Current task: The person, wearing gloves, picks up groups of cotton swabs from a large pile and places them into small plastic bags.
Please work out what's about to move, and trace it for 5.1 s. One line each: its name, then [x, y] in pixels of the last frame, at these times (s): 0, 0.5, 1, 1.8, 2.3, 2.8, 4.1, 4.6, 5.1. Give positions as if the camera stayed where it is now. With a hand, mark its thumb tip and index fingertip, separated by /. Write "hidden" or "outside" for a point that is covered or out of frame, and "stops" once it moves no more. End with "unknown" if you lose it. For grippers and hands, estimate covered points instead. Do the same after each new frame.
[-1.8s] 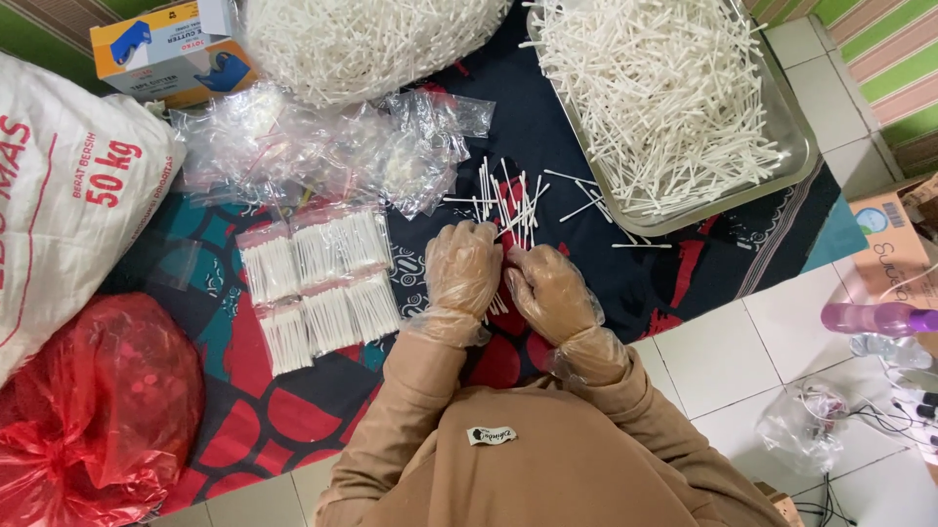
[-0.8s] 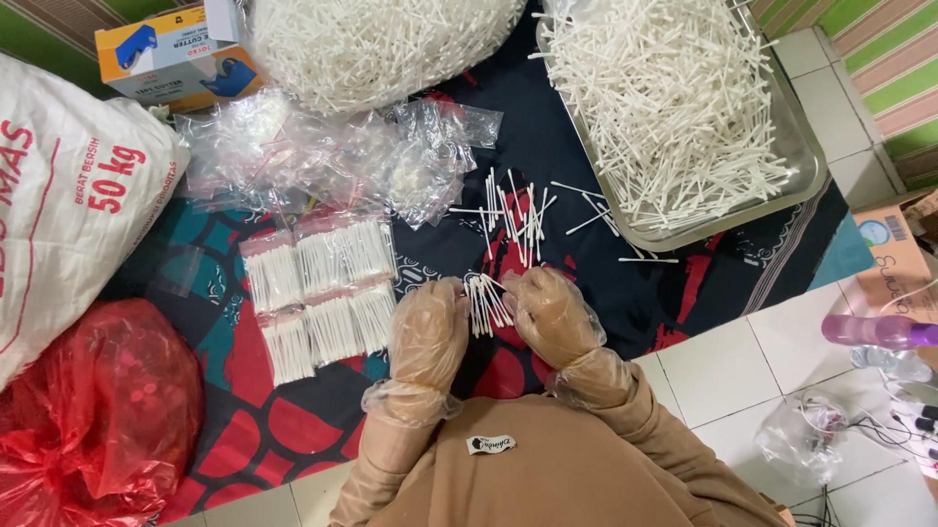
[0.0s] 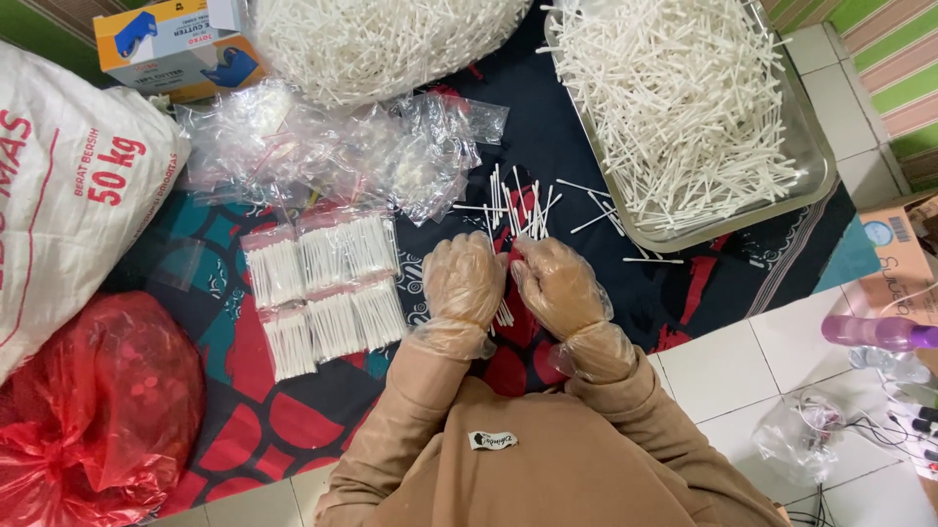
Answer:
left hand: [507, 260]/[483, 252] [486, 254]/[478, 254] [495, 290]/[489, 295] [493, 239]/[487, 225] [487, 219]/[486, 223] [512, 277]/[509, 274] [521, 260]/[511, 225] [531, 291]/[519, 251] [511, 285]/[498, 259]
right hand: [516, 267]/[514, 249] [517, 260]/[513, 248] [505, 274]/[507, 267] [512, 261]/[508, 246] [515, 248]/[515, 237] [502, 260]/[504, 257] [521, 217]/[517, 216] [515, 222]/[531, 227] [542, 241]/[544, 243]

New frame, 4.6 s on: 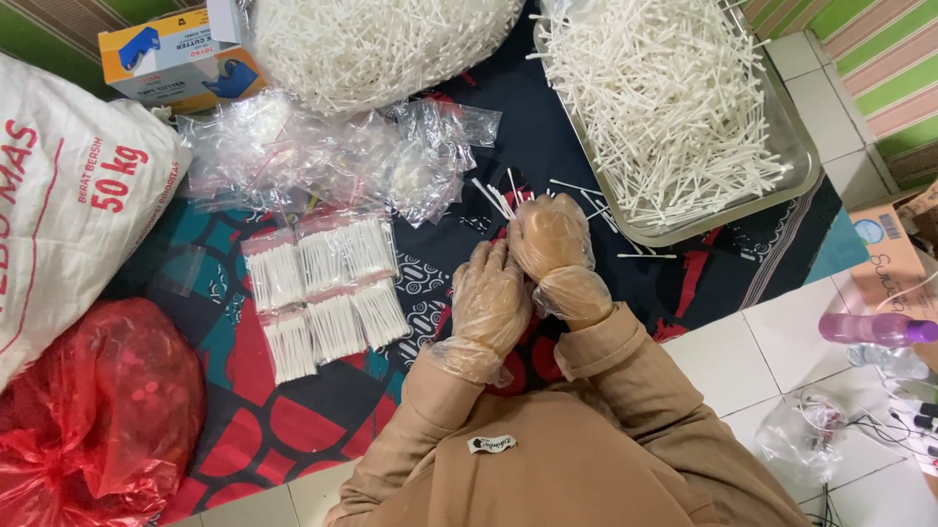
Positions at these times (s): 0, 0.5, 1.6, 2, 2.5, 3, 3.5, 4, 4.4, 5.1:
left hand: [529, 290]/[518, 251] [510, 284]/[497, 259] [484, 296]/[484, 303] [481, 296]/[470, 313] [488, 293]/[484, 293] [483, 302]/[490, 308] [477, 300]/[470, 313] [486, 305]/[485, 302] [481, 292]/[475, 290] [505, 272]/[493, 278]
right hand: [514, 224]/[529, 228] [540, 240]/[542, 243] [492, 318]/[486, 307] [527, 269]/[529, 262] [509, 291]/[512, 288] [493, 312]/[487, 309] [509, 302]/[512, 292] [519, 304]/[513, 289] [524, 262]/[524, 246] [512, 266]/[502, 256]

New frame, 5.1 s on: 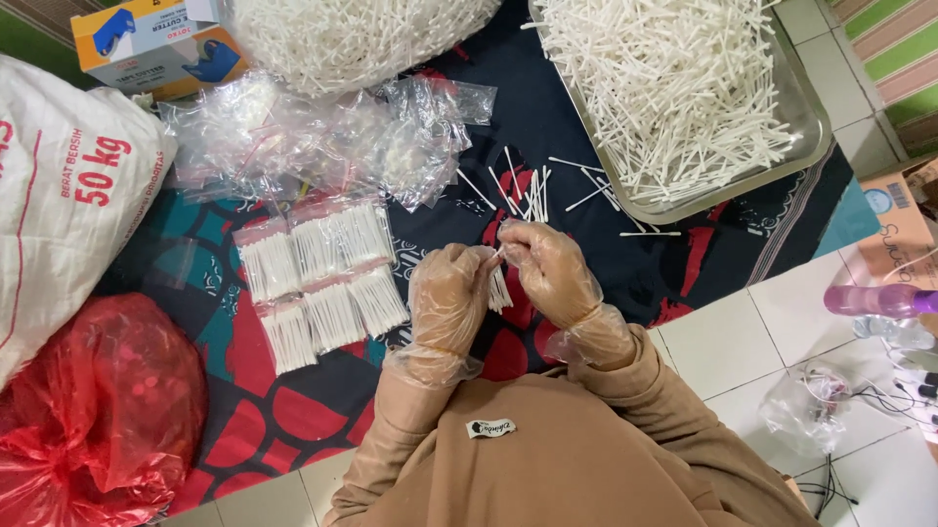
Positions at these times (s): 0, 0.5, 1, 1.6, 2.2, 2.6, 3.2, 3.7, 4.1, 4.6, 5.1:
small clear plastic bag: hidden hidden hidden hidden [449, 180] [439, 175] [454, 196] [464, 226] [480, 256] [479, 281] [487, 316]
left hand: [501, 257]/[490, 263] [481, 274]/[470, 274] [478, 275]/[468, 277] [484, 279]/[467, 266] [481, 251]/[448, 216] [479, 248]/[441, 204] [458, 231]/[455, 227] [446, 237]/[447, 237] [465, 267]/[460, 248] [497, 290]/[460, 245] [517, 327]/[507, 265]
right hand: [509, 250]/[498, 240] [508, 214]/[502, 209] [507, 225]/[513, 226] [503, 241]/[514, 232] [464, 200]/[467, 173] [446, 176]/[449, 171] [488, 196]/[488, 183] [502, 224]/[500, 214] [508, 265]/[506, 254] [479, 304]/[484, 295] [477, 343]/[479, 320]

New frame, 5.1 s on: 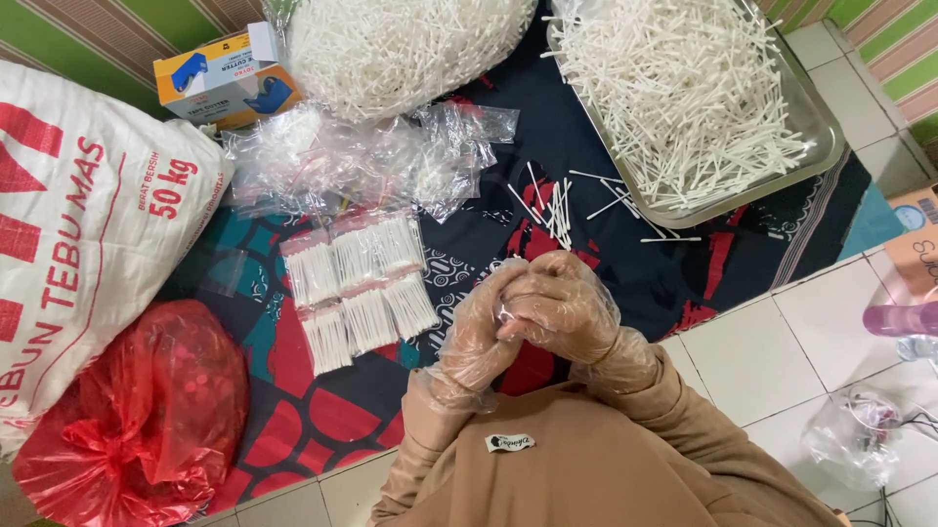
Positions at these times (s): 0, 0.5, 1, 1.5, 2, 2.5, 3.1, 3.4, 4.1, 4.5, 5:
small clear plastic bag: [506, 307] [506, 304] [497, 319] [475, 317] [484, 319] [497, 317] [485, 314] [488, 316] [491, 316] [474, 317] [480, 314]
left hand: [534, 316]/[524, 260] [523, 327]/[510, 272] [527, 331]/[511, 292] [517, 317]/[484, 293] [522, 316]/[492, 291] [542, 323]/[506, 287] [529, 314]/[492, 290] [532, 318]/[495, 292] [526, 315]/[495, 284] [521, 317]/[476, 288] [527, 314]/[486, 285]
right hand: [496, 332]/[499, 310] [504, 336]/[511, 325] [488, 333]/[498, 323] [534, 271]/[531, 263] [533, 275]/[530, 272] [521, 297]/[532, 287] [520, 276]/[529, 270] [534, 272]/[537, 269] [504, 304]/[500, 296] [523, 280]/[529, 273] [533, 274]/[533, 266]

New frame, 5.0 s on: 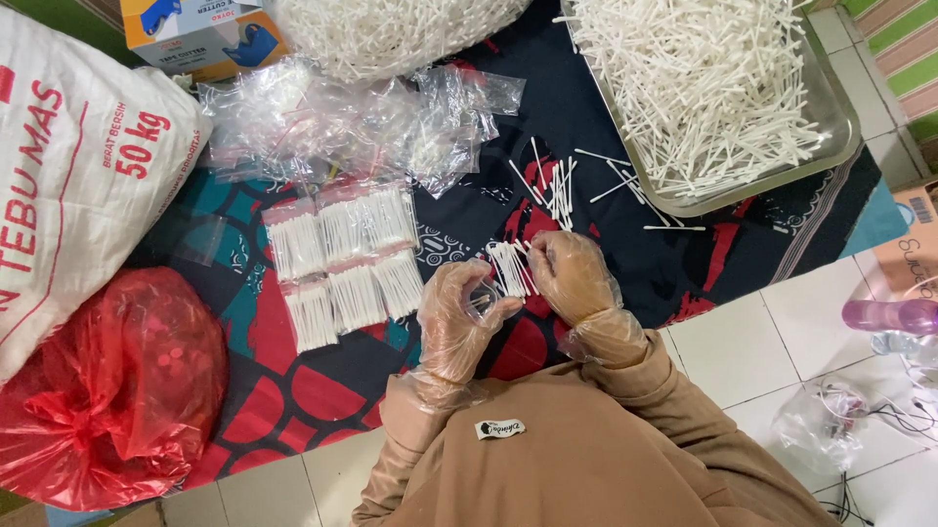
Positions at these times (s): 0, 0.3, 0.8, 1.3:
left hand: [530, 299]/[488, 267] [537, 303]/[496, 270] [526, 304]/[485, 269] [512, 297]/[468, 270]

